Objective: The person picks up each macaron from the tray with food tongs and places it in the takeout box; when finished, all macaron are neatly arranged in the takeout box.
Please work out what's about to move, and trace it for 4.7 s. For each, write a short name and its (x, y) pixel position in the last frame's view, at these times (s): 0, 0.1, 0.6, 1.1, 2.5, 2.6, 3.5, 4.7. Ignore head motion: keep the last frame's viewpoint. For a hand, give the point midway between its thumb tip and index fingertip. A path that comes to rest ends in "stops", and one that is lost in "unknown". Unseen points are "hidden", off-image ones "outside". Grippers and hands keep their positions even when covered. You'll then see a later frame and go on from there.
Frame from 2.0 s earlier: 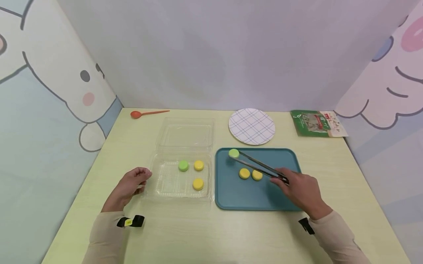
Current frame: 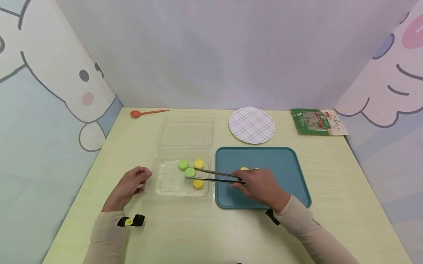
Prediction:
metal food tongs: (219, 177) (218, 177) (213, 181) (207, 182) (206, 182) (206, 182) (214, 178) (248, 172)
green macaron: (190, 172) (188, 173) (184, 179) (180, 183) (180, 187) stops
right hand: (233, 185) (232, 185) (225, 187) (220, 188) (218, 188) (217, 187) (227, 186) (262, 185)

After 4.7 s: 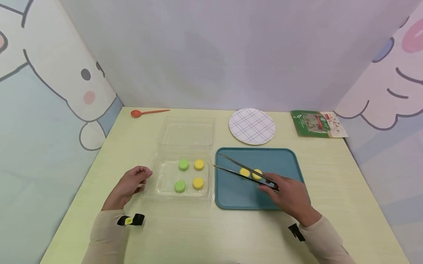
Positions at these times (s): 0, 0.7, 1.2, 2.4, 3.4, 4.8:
metal food tongs: (248, 172) (258, 177) (265, 181) (284, 191) (285, 192) (267, 178)
yellow macaron: (257, 175) (257, 175) (257, 175) (257, 175) (256, 174) (239, 163)
right hand: (262, 185) (274, 191) (281, 195) (299, 207) (300, 208) (283, 192)

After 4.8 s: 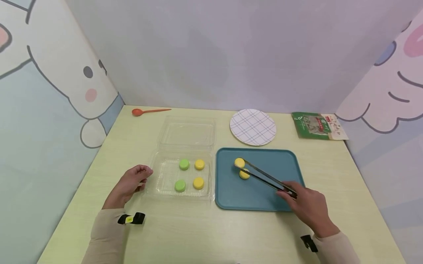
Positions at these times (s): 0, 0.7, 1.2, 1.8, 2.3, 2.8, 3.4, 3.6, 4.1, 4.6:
metal food tongs: (267, 179) (248, 172) (250, 168) (226, 169) (212, 168) (204, 167) (192, 166) stops
yellow macaron: (240, 163) (221, 157) (223, 153) (197, 159) (184, 161) (176, 161) (168, 163) stops
right hand: (283, 193) (263, 184) (266, 181) (242, 181) (229, 180) (219, 178) (204, 176) (202, 175) stops

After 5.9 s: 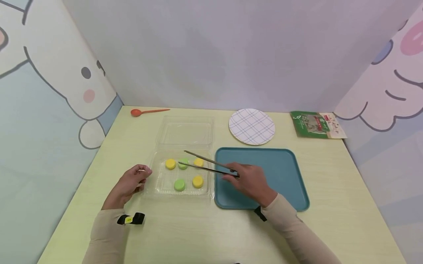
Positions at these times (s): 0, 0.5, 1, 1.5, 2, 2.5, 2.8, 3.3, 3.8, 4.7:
metal food tongs: (211, 166) (225, 165) (239, 168) (251, 172) (257, 177) (264, 182) (269, 185) (271, 187) (268, 183) (257, 174)
yellow macaron: (244, 173) (244, 173) (244, 173) (244, 173) (244, 173) (244, 173) (244, 173) (244, 172) (241, 169) (228, 161)
right hand: (224, 176) (239, 177) (253, 180) (265, 184) (271, 191) (280, 197) (285, 201) (286, 202) (284, 199) (271, 188)

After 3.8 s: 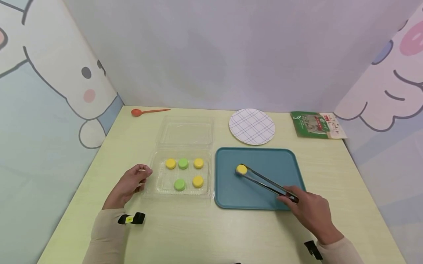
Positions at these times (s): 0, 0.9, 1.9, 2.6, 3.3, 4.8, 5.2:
metal food tongs: (268, 183) (257, 174) (229, 172) (213, 178) (197, 179) (188, 185) (191, 182)
yellow macaron: (241, 169) (228, 161) (200, 164) (184, 173) (170, 177) (165, 185) (165, 185)
right hand: (284, 199) (271, 188) (244, 183) (225, 187) (208, 187) (199, 192) (204, 189)

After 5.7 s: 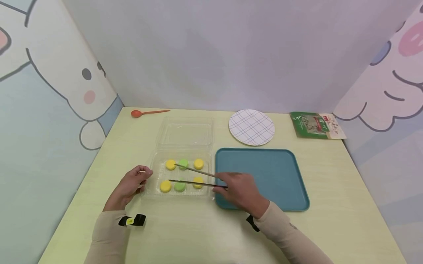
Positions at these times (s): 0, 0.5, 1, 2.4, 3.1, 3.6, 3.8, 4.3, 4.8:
metal food tongs: (201, 179) (215, 177) (229, 173) (279, 169) (304, 169) (317, 173) (318, 174) (315, 179) (315, 181)
right hand: (214, 187) (227, 186) (242, 184) (293, 185) (321, 185) (332, 186) (332, 187) (323, 194) (323, 190)

